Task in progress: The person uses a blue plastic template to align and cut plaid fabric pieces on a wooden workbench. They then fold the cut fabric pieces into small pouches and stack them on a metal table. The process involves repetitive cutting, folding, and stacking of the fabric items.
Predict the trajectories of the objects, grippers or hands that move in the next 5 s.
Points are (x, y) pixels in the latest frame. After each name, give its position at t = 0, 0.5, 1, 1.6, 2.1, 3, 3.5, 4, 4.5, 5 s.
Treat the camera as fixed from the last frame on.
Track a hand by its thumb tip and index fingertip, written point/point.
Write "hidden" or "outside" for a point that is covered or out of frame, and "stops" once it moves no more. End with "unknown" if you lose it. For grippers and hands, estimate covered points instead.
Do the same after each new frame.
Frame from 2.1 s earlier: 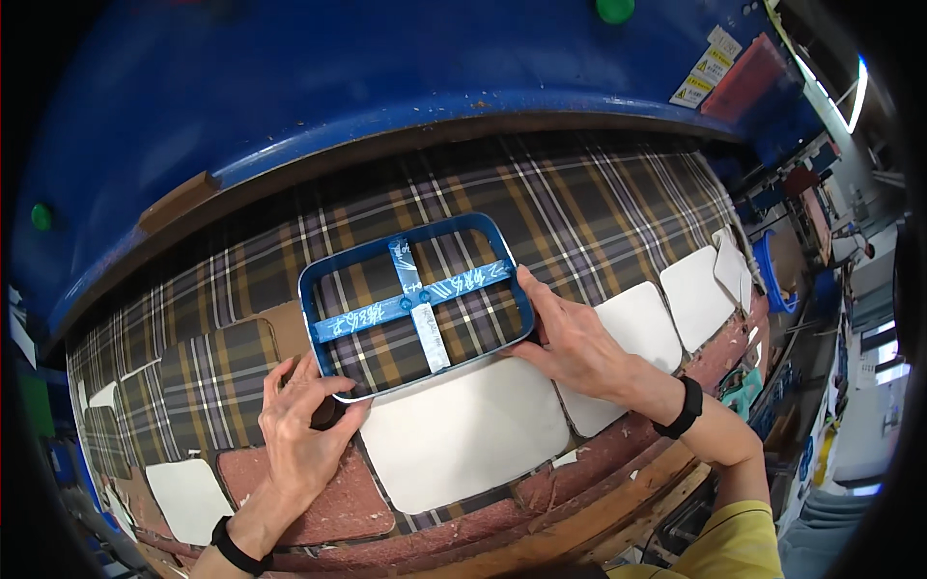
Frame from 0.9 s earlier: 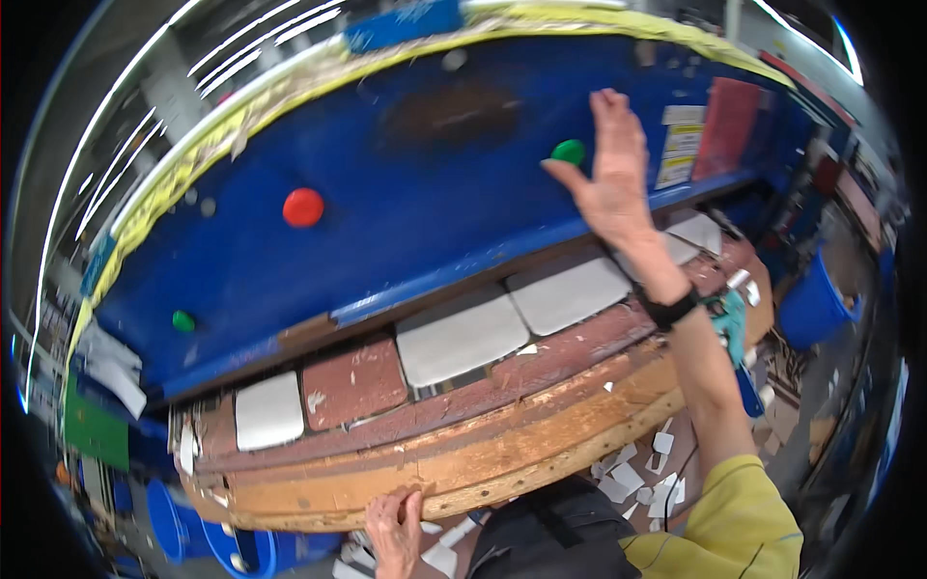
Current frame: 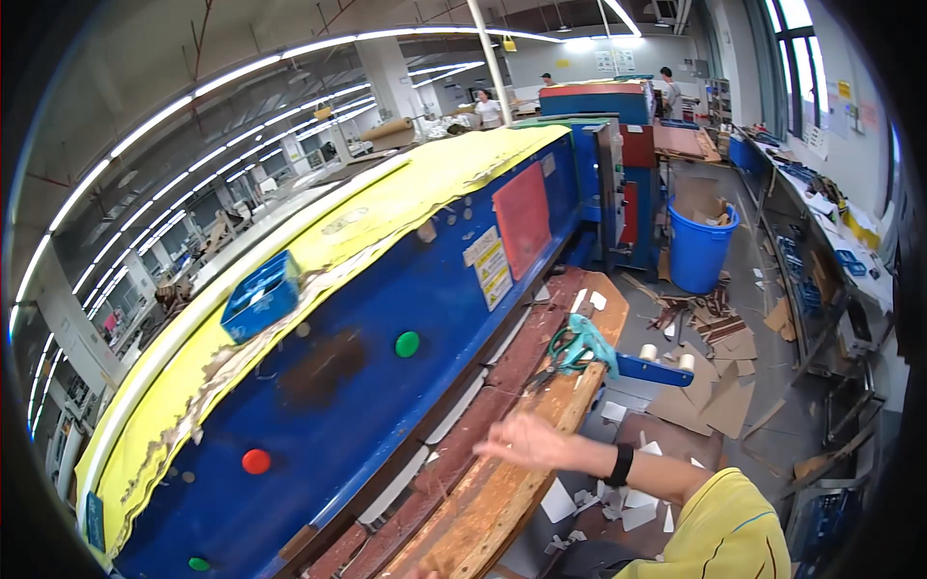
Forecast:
blue rectangular cutting die: hidden hidden hidden (357, 443) (363, 437) (366, 376) (411, 375) stops
sliding wooden cutting table: (471, 449) (501, 433) (432, 504) (462, 493) stops
left hand: outside/(423, 568) (442, 574)/(441, 574) (440, 559)/(437, 562) (383, 533)/(369, 523) (356, 490)/(340, 477) (327, 485)/(297, 464) (424, 426)/(392, 402) (420, 434)/(395, 411) (421, 437)/(393, 414) (421, 439)/(388, 417)
right hand: (477, 451)/(501, 448) (514, 489)/(526, 488) (510, 462)/(515, 460) (449, 436)/(465, 431) (356, 459)/(349, 451) (367, 381)/(360, 376) (408, 393)/(399, 384) (454, 353)/(457, 352) (469, 377)/(465, 360) (469, 373)/(451, 347)

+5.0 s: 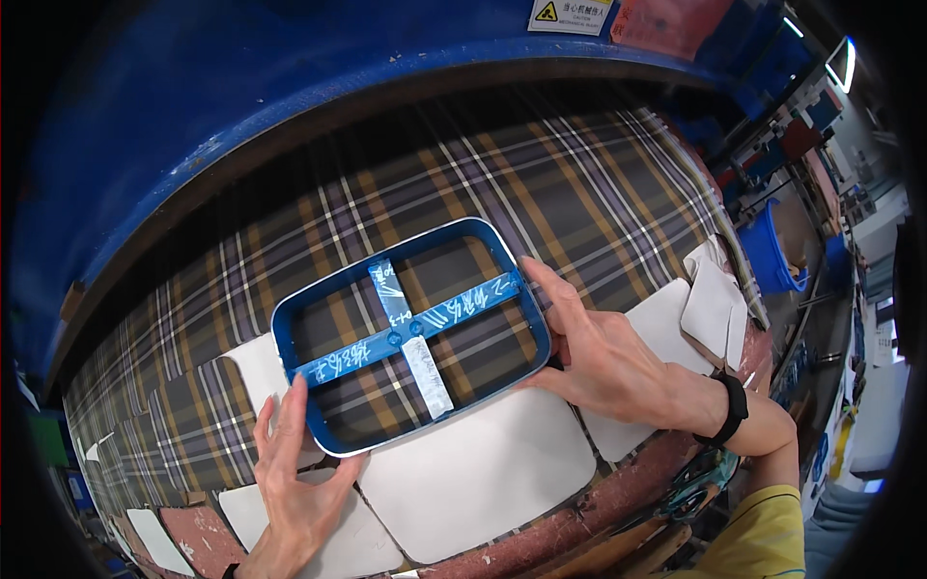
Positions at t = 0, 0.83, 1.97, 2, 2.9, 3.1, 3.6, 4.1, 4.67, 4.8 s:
blue rectangular cutting die: (408, 336) (395, 341) (402, 339) (408, 341) (395, 360) hidden hidden hidden hidden hidden
sliding wooden cutting table: (406, 514) (406, 514) (406, 514) (406, 514) (388, 524) (362, 537) (362, 537) (461, 473) (426, 446) (424, 435)
left hand: (355, 452)/(294, 377) (367, 452)/(273, 369) (368, 417)/(322, 351) (370, 415)/(324, 347) (320, 577)/(273, 543) (180, 537)/(142, 505) unknown
right hand: (530, 381)/(530, 279) (528, 374)/(537, 280) (509, 359)/(523, 274) (509, 359)/(526, 274) (561, 549)/(568, 527) (563, 552)/(572, 515) unknown

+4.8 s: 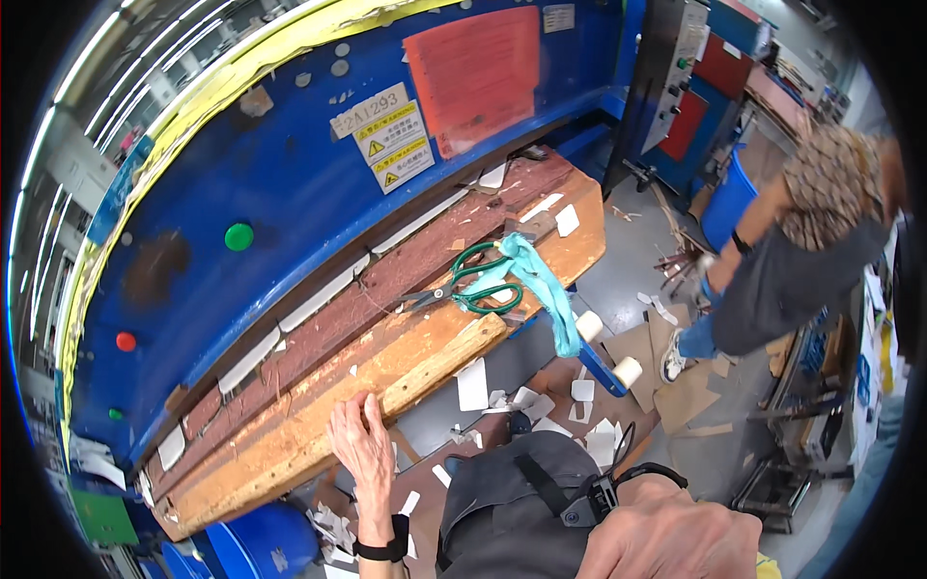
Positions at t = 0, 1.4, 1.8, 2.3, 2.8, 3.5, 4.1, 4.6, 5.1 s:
blue rectangular cutting die: hidden (336, 250) (328, 239) (320, 233) (362, 159) (400, 192) (399, 202) stops
sliding wooden cutting table: (362, 347) (371, 401) stops
cut plaid fabric piece: hidden hidden (331, 272) (330, 263) (331, 253) (302, 270) (295, 273) stops
left hand: (369, 401)/(366, 400) (288, 299)/(279, 277) (293, 284)/(287, 271) (287, 282)/(279, 269) (292, 278)/(280, 266) (297, 269)/(272, 234) (381, 245)/(359, 213) stops

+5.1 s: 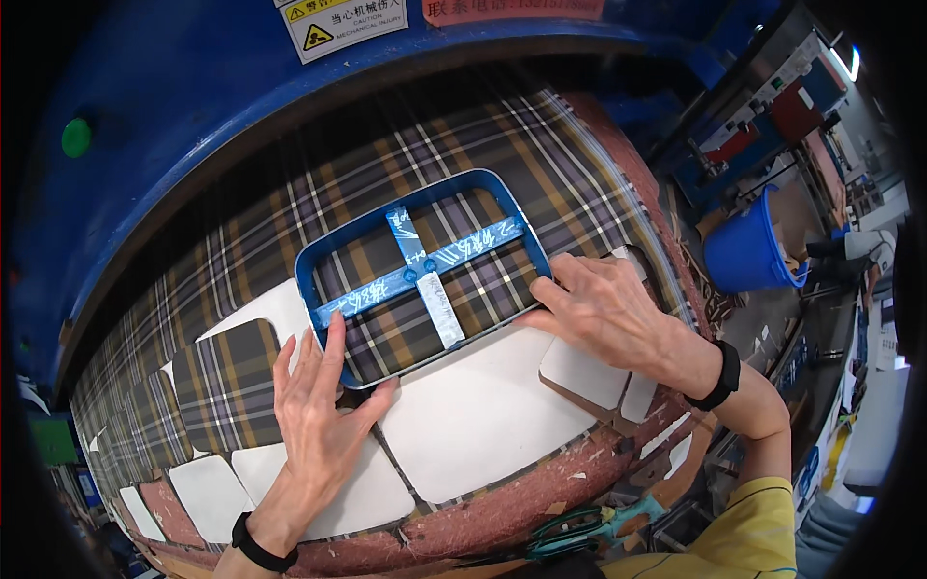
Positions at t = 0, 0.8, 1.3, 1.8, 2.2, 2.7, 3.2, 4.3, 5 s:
sliding wooden cutting table: (369, 492) (369, 492) (369, 492) (369, 492) (369, 492) (369, 492) (369, 492) (265, 492) (298, 473)
left hand: (374, 384)/(334, 312) (367, 396)/(286, 313) (383, 399)/(295, 309) (371, 397)/(328, 312) (376, 380)/(324, 297) (336, 435)/(275, 341) unknown
right hand: (528, 326)/(552, 300) (537, 319)/(535, 240) (544, 318)/(539, 237) (535, 316)/(544, 244) (522, 302)/(532, 227) (536, 307)/(578, 214) unknown

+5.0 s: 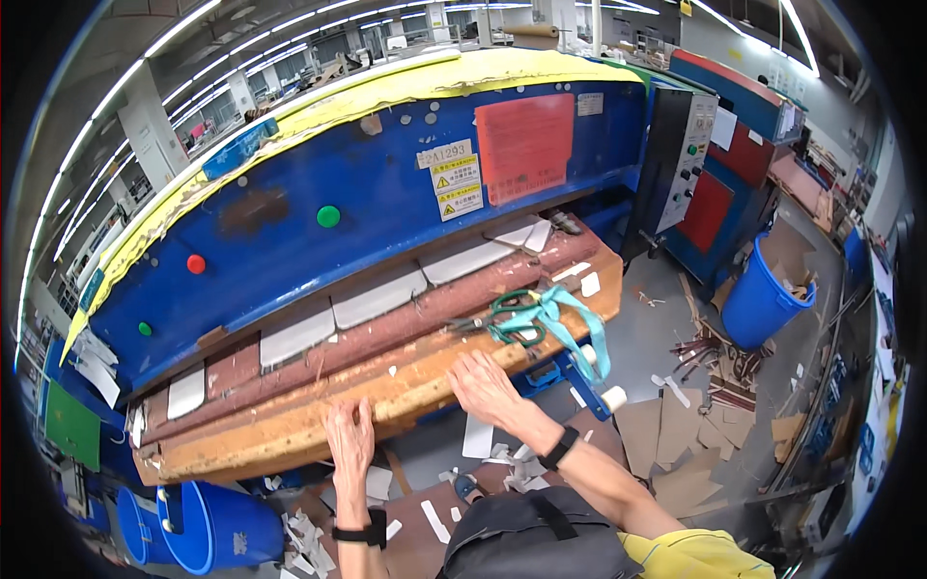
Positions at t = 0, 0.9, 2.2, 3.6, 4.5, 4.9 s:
blue rectangular cutting die: hidden (496, 299) (535, 248) hidden hidden hidden
sliding wooden cutting table: (369, 362) (387, 471) stops
cut plaid fabric piece: hidden hidden (473, 300) (378, 359) (318, 400) (355, 414)
left hand: (364, 404)/(361, 407) (460, 350)/(422, 288) (460, 315)/(453, 307) (338, 359)/(325, 350) (284, 406)/(268, 382) (313, 437)/(294, 395)
right hand: (451, 377)/(460, 376) (441, 303)/(451, 296) (483, 240)/(487, 232) (458, 221)/(461, 210) (357, 371)/(363, 376) (385, 377)/(393, 383)

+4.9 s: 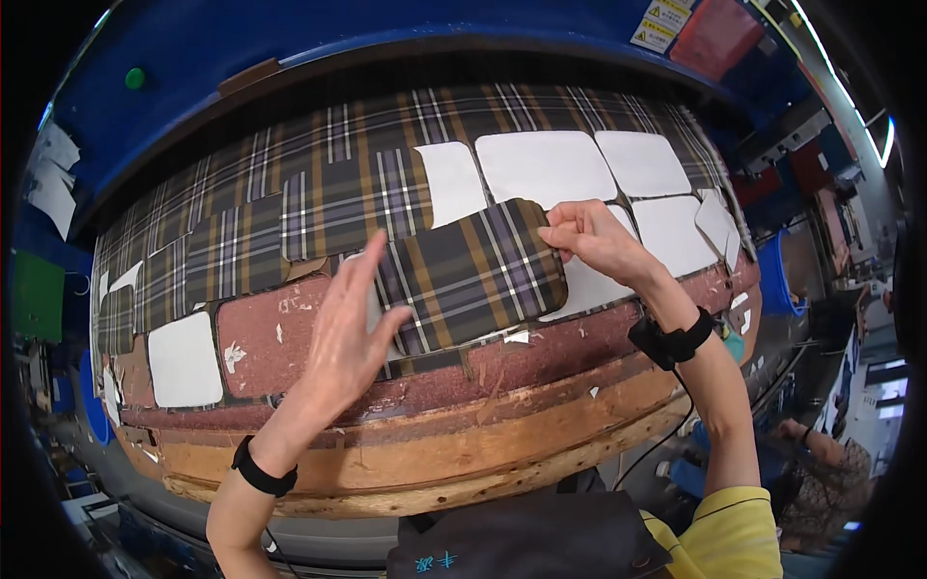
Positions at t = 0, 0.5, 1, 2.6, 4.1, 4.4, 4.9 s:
left hand: (407, 317)/(383, 238) (428, 355)/(430, 296) (421, 321)/(423, 282) (427, 337)/(417, 295) (401, 322)/(426, 271) (358, 322)/(324, 282) (361, 257)/(340, 225)
right hand: (544, 231)/(552, 241) (572, 294)/(567, 277) (564, 304)/(551, 270) (572, 304)/(554, 265) (536, 270)/(532, 257) (538, 249)/(558, 247) (479, 232)/(490, 224)

